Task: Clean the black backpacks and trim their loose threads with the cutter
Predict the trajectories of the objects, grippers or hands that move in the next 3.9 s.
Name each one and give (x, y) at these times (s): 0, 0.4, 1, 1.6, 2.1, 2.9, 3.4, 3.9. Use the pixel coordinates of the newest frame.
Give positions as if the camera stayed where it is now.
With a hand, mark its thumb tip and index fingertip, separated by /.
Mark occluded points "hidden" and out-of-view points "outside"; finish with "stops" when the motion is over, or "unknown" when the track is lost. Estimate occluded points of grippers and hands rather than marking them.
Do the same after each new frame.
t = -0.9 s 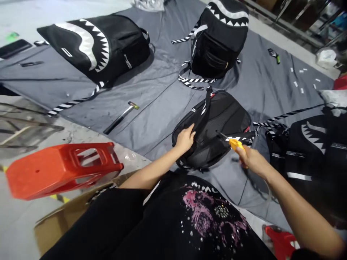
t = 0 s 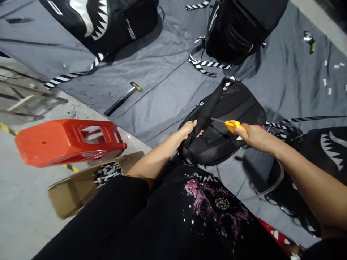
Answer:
yellow air blow gun with hose: (234, 127) (278, 133) (275, 154) (243, 187) (220, 173) (225, 182) (222, 192) (200, 186)
black shark-mouth backpack: (222, 123) (219, 129) (221, 128) (226, 129) stops
left hand: (197, 121)/(200, 126) (215, 140)/(213, 125) (217, 140)/(218, 144) (190, 128)/(193, 128) (200, 125)/(209, 137) (202, 123)/(212, 135) (204, 125)/(214, 136) (199, 139)/(199, 133)
right hand: (235, 128)/(238, 133) (273, 137)/(274, 142) (275, 159)/(275, 165) (243, 194)/(244, 193) (218, 177)/(220, 179) (221, 185)/(222, 188) (217, 197)/(216, 198) (196, 189)/(196, 190)

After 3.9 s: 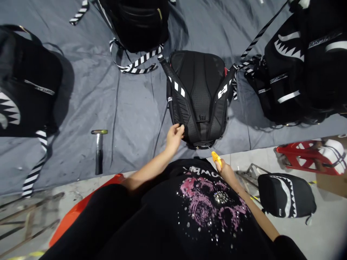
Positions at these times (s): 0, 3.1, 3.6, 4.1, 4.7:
yellow air blow gun with hose: (216, 158) (243, 146) (232, 138) (234, 138) (219, 130)
black shark-mouth backpack: (198, 97) (200, 110) (208, 109) (209, 110) (209, 107)
left hand: (183, 126)/(181, 122) (194, 98)/(191, 107) (213, 105)/(205, 114) (217, 113)/(209, 120) (202, 104)/(196, 112)
right hand: (215, 163)/(216, 163) (236, 144)/(239, 147) (231, 141)/(232, 143) (232, 141)/(235, 143) (219, 130)/(223, 130)

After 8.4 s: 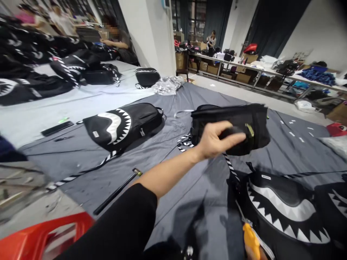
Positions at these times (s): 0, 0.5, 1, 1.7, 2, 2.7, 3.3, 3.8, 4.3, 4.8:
yellow air blow gun with hose: hidden outside (240, 227) (219, 187) (208, 184) (239, 182) (257, 252) (255, 230) outside outside
black shark-mouth backpack: (230, 129) (196, 211) (194, 215) (196, 198) (201, 193) (196, 197) (196, 190) (199, 192) (202, 192) (204, 187)
left hand: (239, 135)/(227, 140) (138, 248)/outside (171, 235)/(170, 211) (166, 203)/(175, 215) (169, 202)/(177, 215) (175, 216)/(170, 200) (193, 223)/(197, 218) (208, 241)/(207, 219) (168, 210)/(177, 216) (174, 205)/(185, 213)

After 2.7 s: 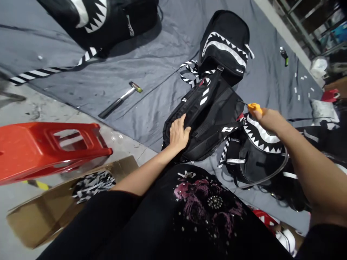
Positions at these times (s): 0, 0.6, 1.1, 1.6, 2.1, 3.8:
yellow air blow gun with hose: (254, 109) (251, 149) (252, 140) (213, 165) (211, 160) (186, 185)
left hand: (191, 125)/(183, 115) (202, 134)/(204, 133) (213, 144)/(213, 133) (181, 123)/(189, 128) (184, 122)/(193, 129) unknown
right hand: (249, 114)/(253, 120) (253, 149)/(252, 154) (252, 146)/(254, 147) (211, 170)/(213, 170) (209, 163)/(212, 165) (184, 188)/(184, 191)

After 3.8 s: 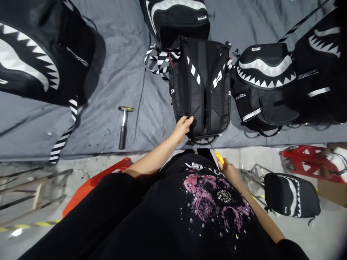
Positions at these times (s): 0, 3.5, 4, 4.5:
yellow air blow gun with hose: (219, 158) hidden (241, 116) (241, 139)
black shark-mouth backpack: hidden (200, 85) (194, 79) (197, 82)

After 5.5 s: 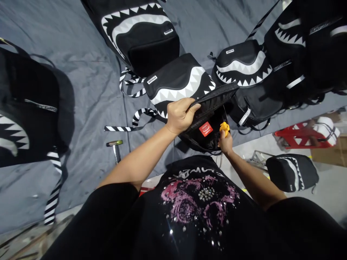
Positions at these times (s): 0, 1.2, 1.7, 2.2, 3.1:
yellow air blow gun with hose: (224, 129) (208, 128) (215, 121) (214, 115) (210, 114)
black shark-mouth backpack: (189, 101) (196, 102) (198, 102) (202, 102) (192, 98)
left hand: (199, 105)/(196, 106) (204, 107)/(199, 107) (203, 108)/(198, 108) (210, 116)/(203, 112) (174, 89)/(175, 81)
right hand: (221, 131)/(219, 131) (206, 131)/(208, 129) (214, 120)/(211, 124) (213, 116)/(214, 120) (210, 119)/(213, 117)

